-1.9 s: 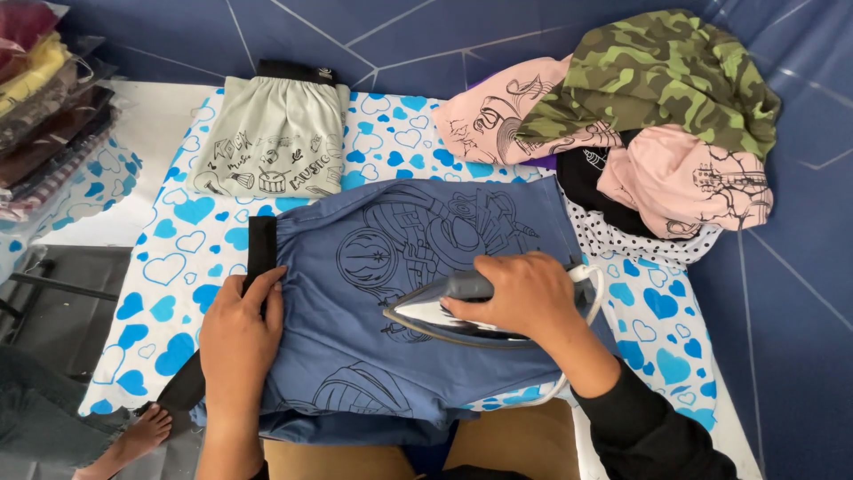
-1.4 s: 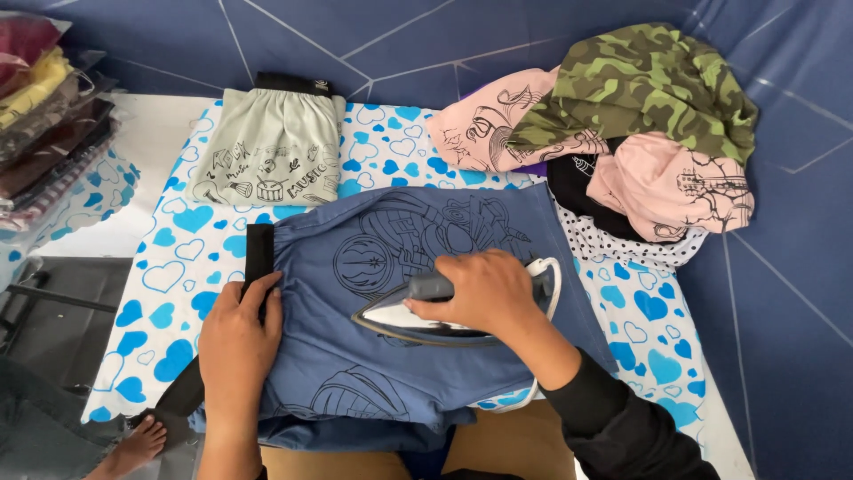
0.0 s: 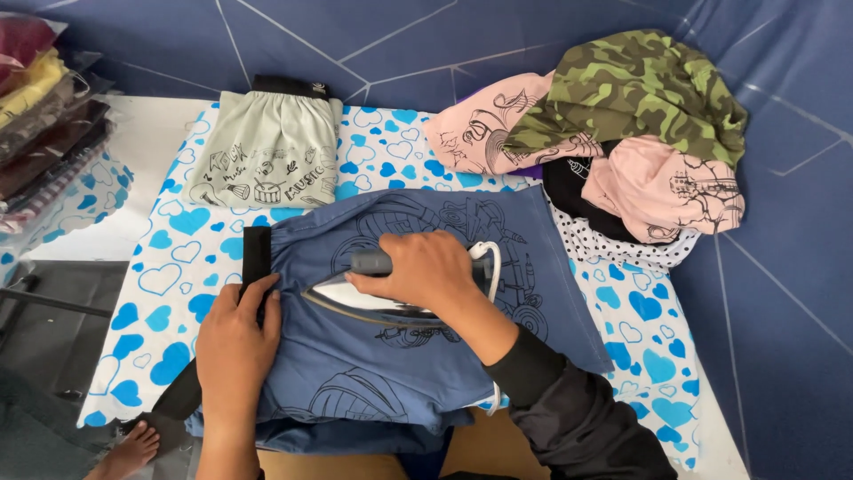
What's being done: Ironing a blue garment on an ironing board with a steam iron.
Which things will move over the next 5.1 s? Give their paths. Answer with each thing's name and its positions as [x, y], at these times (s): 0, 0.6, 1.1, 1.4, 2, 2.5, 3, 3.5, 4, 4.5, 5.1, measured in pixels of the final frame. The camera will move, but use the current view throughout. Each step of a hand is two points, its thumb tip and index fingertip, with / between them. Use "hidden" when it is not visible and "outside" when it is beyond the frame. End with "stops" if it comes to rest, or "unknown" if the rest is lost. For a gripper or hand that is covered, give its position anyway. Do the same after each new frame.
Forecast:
grey steam iron: [389, 289] [478, 307] [658, 283] [707, 269] [713, 281] stops
blue printed shorts: [397, 313] [397, 313] [397, 313] [397, 313] [397, 313] [393, 313] [394, 335] [408, 351] [416, 279] [412, 290] [409, 295]
left hand: [273, 296]/[273, 276] [271, 296]/[271, 276] [269, 296]/[272, 277] [268, 294]/[271, 277] [232, 356]/[200, 332] [206, 399]/[157, 385] [161, 404]/[174, 391] [170, 432]/[168, 384] [219, 275]/[208, 272] [258, 318]/[248, 267] [235, 304]/[245, 285]
right hand: [350, 277]/[399, 266] [439, 282]/[484, 284] [699, 261]/[697, 272] [771, 295]/[728, 305] [632, 437]/[653, 429] [449, 441]/[451, 411] [552, 444]/[549, 416] [659, 459]/[618, 451] [570, 274]/[573, 281] [576, 304]/[552, 266] [608, 362]/[598, 355]

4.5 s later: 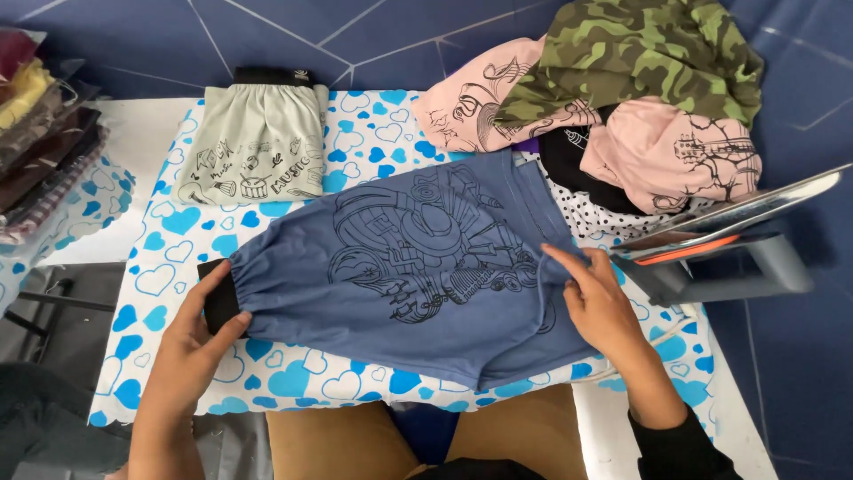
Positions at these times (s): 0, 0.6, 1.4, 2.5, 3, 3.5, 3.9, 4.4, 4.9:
blue printed shorts: [407, 277] [403, 283] [403, 296] [413, 310] [415, 321] [392, 238] [373, 266] [381, 275] [382, 284]
left hand: [243, 316]/[231, 266] [219, 303]/[230, 284] [226, 314]/[237, 294] [194, 325]/[191, 283] [87, 239]/[77, 195] [136, 248]/[122, 235] [331, 338]/[331, 322] [420, 379]/[422, 369] [430, 408]/[436, 389]
right hand: [574, 283]/[547, 245] [608, 342]/[597, 337] [581, 344]/[573, 335] [640, 373]/[625, 361] [751, 185]/[764, 175] [621, 265]/[614, 252] [557, 352]/[555, 322] [593, 336]/[582, 328] [550, 300]/[559, 277]

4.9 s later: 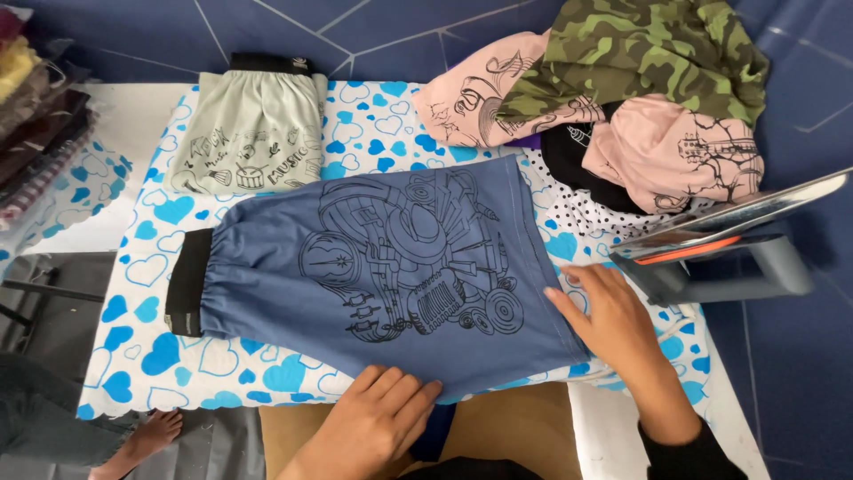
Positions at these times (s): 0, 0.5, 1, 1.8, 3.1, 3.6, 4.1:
grey steam iron: [717, 252] [717, 252] [717, 252] [717, 252] [717, 252] [714, 245] [527, 279]
left hand: [431, 403]/[437, 384] [426, 412]/[436, 401] [414, 391]/[427, 377] [429, 392]/[430, 383] [436, 398]/[451, 383] [428, 182]/[408, 151] [430, 202]/[421, 182]
right hand: [552, 297]/[561, 274] [499, 190]/[530, 177] [513, 173]/[525, 157] [518, 149]/[524, 149] [735, 282]/[812, 285] [783, 266]/[736, 279] [542, 290]/[564, 267]

